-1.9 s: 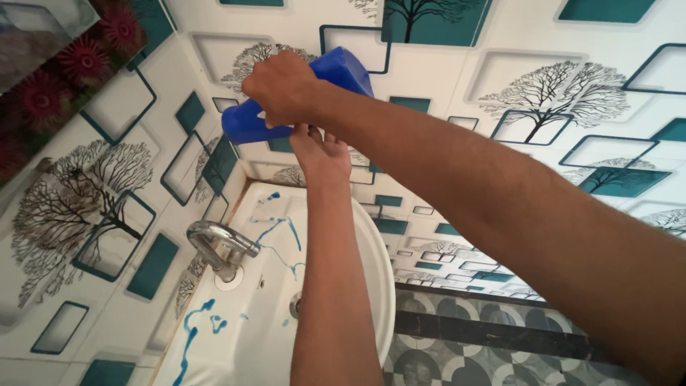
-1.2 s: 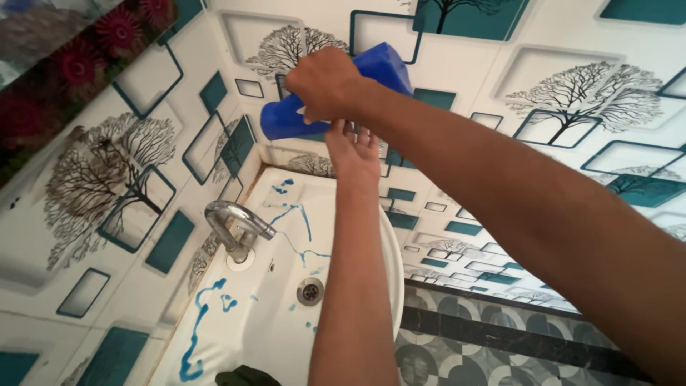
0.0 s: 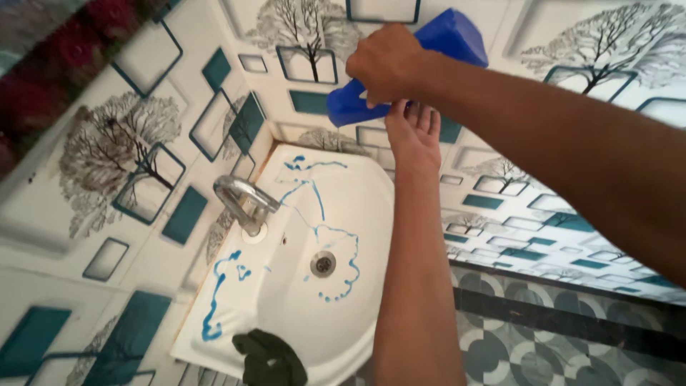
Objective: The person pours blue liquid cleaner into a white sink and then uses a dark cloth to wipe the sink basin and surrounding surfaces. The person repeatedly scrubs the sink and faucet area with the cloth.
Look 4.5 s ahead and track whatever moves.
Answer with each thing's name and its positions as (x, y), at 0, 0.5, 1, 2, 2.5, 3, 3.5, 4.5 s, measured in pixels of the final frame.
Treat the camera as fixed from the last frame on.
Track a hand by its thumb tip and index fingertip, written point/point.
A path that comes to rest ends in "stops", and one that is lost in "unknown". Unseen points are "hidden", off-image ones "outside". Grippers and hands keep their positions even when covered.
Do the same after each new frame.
blue cleaner bottle: (412, 69) (420, 87) (368, 139) (331, 151) (307, 147) (303, 135) (308, 127) (353, 186)
left hand: (396, 96)/(405, 88) (395, 115)/(408, 105) (358, 156)/(364, 127) (363, 134)/(363, 132) (351, 133)/(345, 136) (304, 142)/(317, 116) (307, 133)/(322, 109) (348, 190)/(359, 177)
right hand: (375, 105)/(371, 81) (388, 123)/(385, 103) (346, 174)/(336, 154) (311, 188)/(301, 172) (287, 181)/(281, 167) (291, 181)/(269, 167) (286, 158)/(275, 153) (336, 219)/(334, 214)

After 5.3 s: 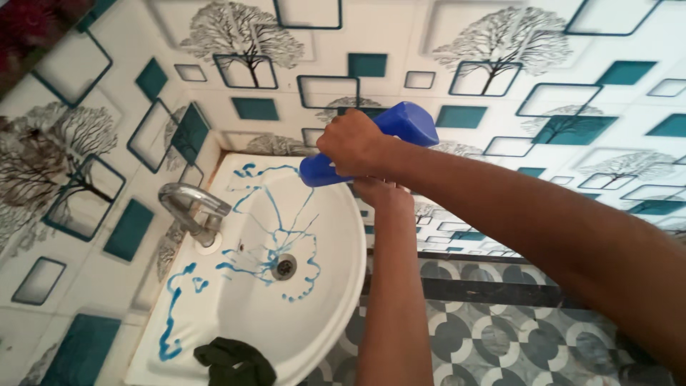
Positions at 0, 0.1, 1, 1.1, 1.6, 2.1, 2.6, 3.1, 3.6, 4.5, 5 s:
blue cleaner bottle: (371, 144) (375, 138) (398, 156) (396, 164) (391, 197) (395, 187) (391, 190) (384, 204) (379, 209) (371, 195) (358, 205)
left hand: (355, 159)/(367, 147) (361, 153)/(374, 141) (377, 180)/(389, 167) (375, 188)/(387, 176) (377, 217)/(391, 192) (384, 209)/(398, 193) (375, 219)/(399, 202) (360, 250)/(312, 222) (361, 250)/(337, 237) (355, 237)/(339, 220) (343, 245)/(326, 232)
right hand: (342, 167)/(344, 155) (345, 162)/(347, 151) (371, 183)/(364, 168) (370, 190)/(362, 175) (367, 224)/(358, 214) (370, 217)/(360, 204) (365, 226)/(357, 204) (355, 231)/(353, 204) (363, 247)/(347, 223) (379, 208)/(364, 195) (372, 221)/(352, 203)

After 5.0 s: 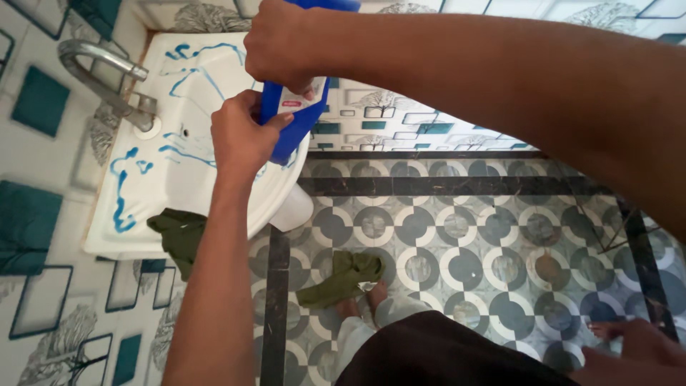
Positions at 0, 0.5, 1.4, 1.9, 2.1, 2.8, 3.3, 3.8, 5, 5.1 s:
blue cleaner bottle: (300, 73) (287, 97) (265, 147) (253, 156) (245, 150) (229, 124) (241, 100) (288, 86) (242, 113) (241, 113)
left hand: (288, 119)/(270, 108) (277, 143)/(257, 132) (250, 181)/(230, 167) (230, 190)/(215, 171) (222, 182)/(210, 160) (200, 153)/(189, 127) (215, 131)/(200, 111) (260, 119)/(248, 96) (212, 147)/(201, 122) (211, 146)/(201, 121)
right hand: (317, 92)/(294, 73) (304, 115)/(279, 101) (281, 161)/(250, 143) (263, 173)/(231, 152) (256, 166)/(227, 144) (233, 139)/(215, 123) (242, 112)/(227, 97) (291, 106)/(276, 83) (249, 134)/(222, 107) (248, 133)/(222, 105)

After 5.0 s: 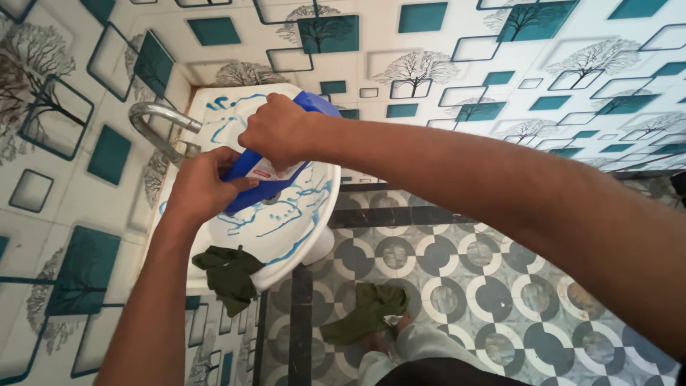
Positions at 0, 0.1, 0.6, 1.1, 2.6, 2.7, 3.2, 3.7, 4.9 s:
blue cleaner bottle: (279, 154) (278, 155) (287, 157) (328, 133) (322, 99) (317, 109) (299, 157) (285, 180) (230, 172)
left hand: (252, 186)/(243, 164) (252, 186)/(242, 163) (264, 177)/(254, 152) (306, 154)/(299, 129) (296, 126)/(287, 104) (290, 135)/(281, 113) (282, 175)/(274, 158) (269, 198)/(260, 178) (216, 202)/(202, 181)
right hand: (285, 174)/(261, 150) (284, 172)/(261, 149) (299, 174)/(280, 142) (338, 153)/(324, 124) (323, 110)/(308, 93) (317, 121)/(301, 103) (314, 166)/(292, 141) (303, 187)/(279, 163) (248, 181)/(218, 161)

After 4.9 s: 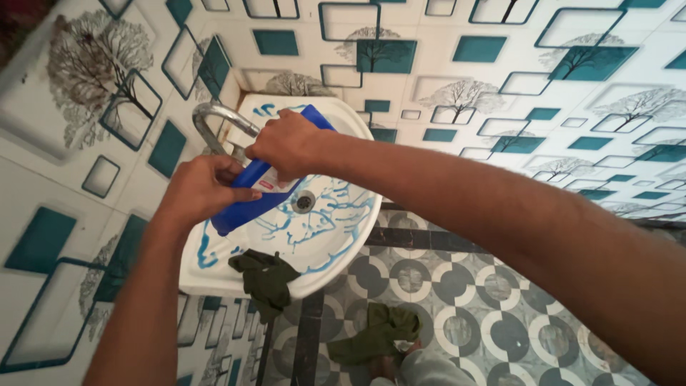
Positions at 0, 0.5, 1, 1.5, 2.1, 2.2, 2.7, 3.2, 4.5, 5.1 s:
blue cleaner bottle: (270, 174) (271, 155) (256, 184) (270, 192) (258, 182) (260, 183) (268, 179) (281, 185) (336, 178) (316, 163)
left hand: (254, 200)/(243, 179) (247, 183)/(238, 163) (236, 213)/(221, 195) (250, 221)/(238, 203) (240, 211)/(227, 195) (240, 210)/(227, 191) (245, 209)/(232, 188) (260, 214)/(247, 191) (312, 203)/(302, 179) (296, 188)/(286, 165)
right hand: (286, 184)/(259, 162) (277, 165)/(257, 144) (264, 187)/(245, 174) (279, 199)/(256, 183) (268, 190)/(247, 173) (268, 191)/(245, 174) (274, 185)/(250, 169) (285, 196)/(266, 175) (344, 188)/(326, 166) (325, 171)/(310, 151)

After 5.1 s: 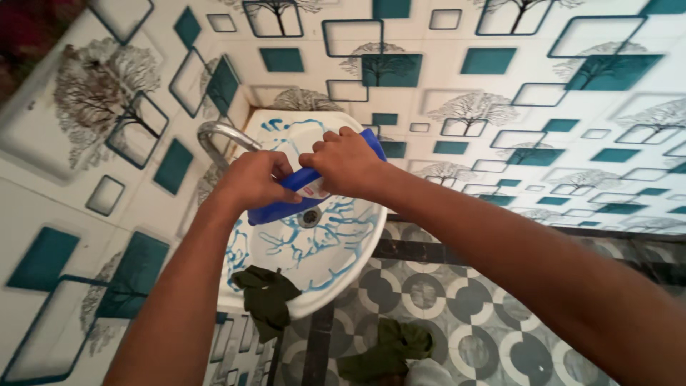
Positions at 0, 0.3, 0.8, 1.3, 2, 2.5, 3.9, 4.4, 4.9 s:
blue cleaner bottle: (315, 180) (294, 170) (316, 142) (334, 115) (308, 92) (305, 105) (338, 87) (358, 94) (396, 71)
left hand: (294, 204)/(286, 181) (271, 197)/(262, 171) (287, 165)/(282, 138) (303, 134)/(299, 109) (281, 110)/(278, 87) (282, 125)/(279, 100) (310, 109)/(306, 85) (331, 119)/(327, 95) (361, 95)/(360, 68)
right hand: (324, 188)/(309, 168) (305, 183)/(287, 159) (322, 155)/(308, 129) (338, 127)/(324, 99) (312, 110)/(302, 82) (314, 116)/(300, 92) (341, 99)/(330, 74) (363, 103)/(350, 84) (390, 86)/(387, 56)

